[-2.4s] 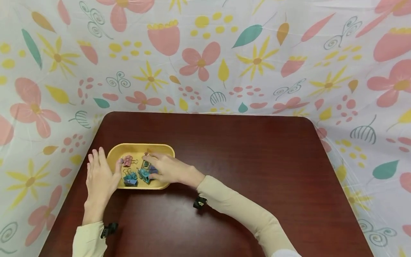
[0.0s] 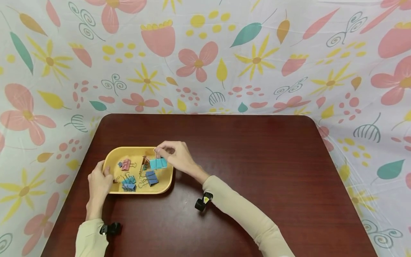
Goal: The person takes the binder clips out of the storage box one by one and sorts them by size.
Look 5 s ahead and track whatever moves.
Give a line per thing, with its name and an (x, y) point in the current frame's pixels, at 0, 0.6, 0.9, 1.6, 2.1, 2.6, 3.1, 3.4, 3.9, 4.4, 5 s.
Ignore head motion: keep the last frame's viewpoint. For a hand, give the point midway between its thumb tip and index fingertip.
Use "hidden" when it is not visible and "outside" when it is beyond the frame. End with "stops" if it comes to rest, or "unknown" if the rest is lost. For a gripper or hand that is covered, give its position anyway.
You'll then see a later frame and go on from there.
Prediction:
large teal binder clip: (159, 163) (180, 149) (188, 151) (193, 158) stops
large blue binder clip: (152, 178) (152, 178) (152, 178) (152, 178) (152, 178) (152, 178) (152, 178) (152, 178) (152, 178) (152, 178) (151, 190)
right hand: (162, 151) (184, 138) (192, 140) (197, 148) (197, 149) (191, 139) (170, 141) (159, 142) (147, 162) (143, 174) (151, 186)

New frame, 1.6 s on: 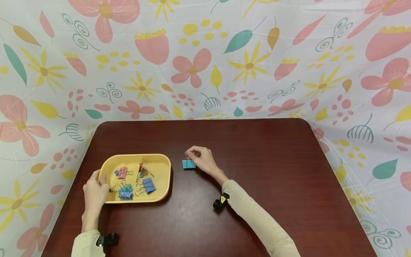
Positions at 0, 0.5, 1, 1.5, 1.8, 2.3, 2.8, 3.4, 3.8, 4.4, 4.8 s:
large blue binder clip: (148, 186) (148, 186) (148, 186) (148, 186) (148, 186) (148, 186) (148, 186) (148, 196) (147, 194) (150, 178) (157, 171)
right hand: (193, 153) (194, 154) (187, 144) (166, 147) (155, 148) (143, 169) (139, 181) (147, 193) (148, 190) (152, 169) (158, 160)

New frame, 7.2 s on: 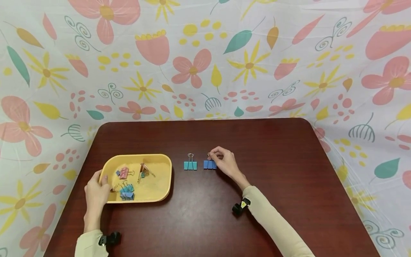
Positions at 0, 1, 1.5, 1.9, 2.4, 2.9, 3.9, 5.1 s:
large pink binder clip: (143, 168) (143, 168) (143, 168) (143, 168) (143, 168) (143, 168) (143, 168) (145, 179)
right hand: (216, 154) (211, 146) (194, 140) (179, 137) (160, 147) (151, 173) (156, 184) (153, 170)

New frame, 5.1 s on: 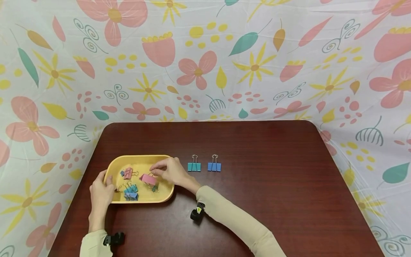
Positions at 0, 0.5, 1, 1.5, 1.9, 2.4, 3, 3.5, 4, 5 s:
large pink binder clip: (150, 180) (150, 178) (154, 174) (161, 170) (168, 168) (178, 164) (191, 161) (204, 158) (219, 155) (235, 167)
right hand: (157, 171) (160, 168) (162, 162) (169, 157) (175, 155) (183, 151) (195, 147) (209, 144) (224, 141) (241, 154)

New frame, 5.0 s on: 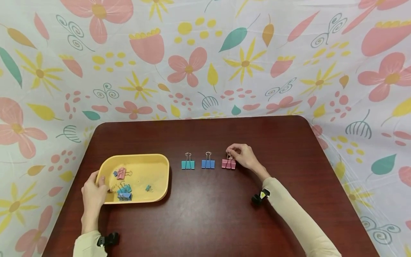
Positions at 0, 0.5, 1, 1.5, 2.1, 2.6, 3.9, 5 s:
right hand: (234, 151) (233, 151) (235, 151) (233, 143) (219, 136) (203, 136) (154, 158) (140, 188)

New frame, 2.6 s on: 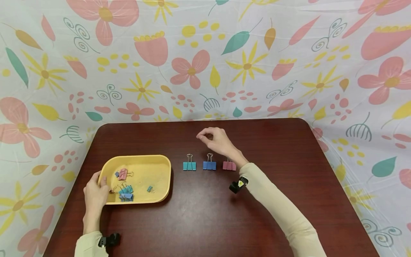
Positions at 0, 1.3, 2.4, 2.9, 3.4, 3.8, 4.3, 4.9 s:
medium blue binder clip: (127, 196) (127, 196) (127, 196) (127, 196) (127, 196) (129, 193) (130, 182) (145, 179)
right hand: (205, 137) (156, 158) (142, 188) (146, 195) (125, 193) (130, 198) (133, 178) (147, 172)

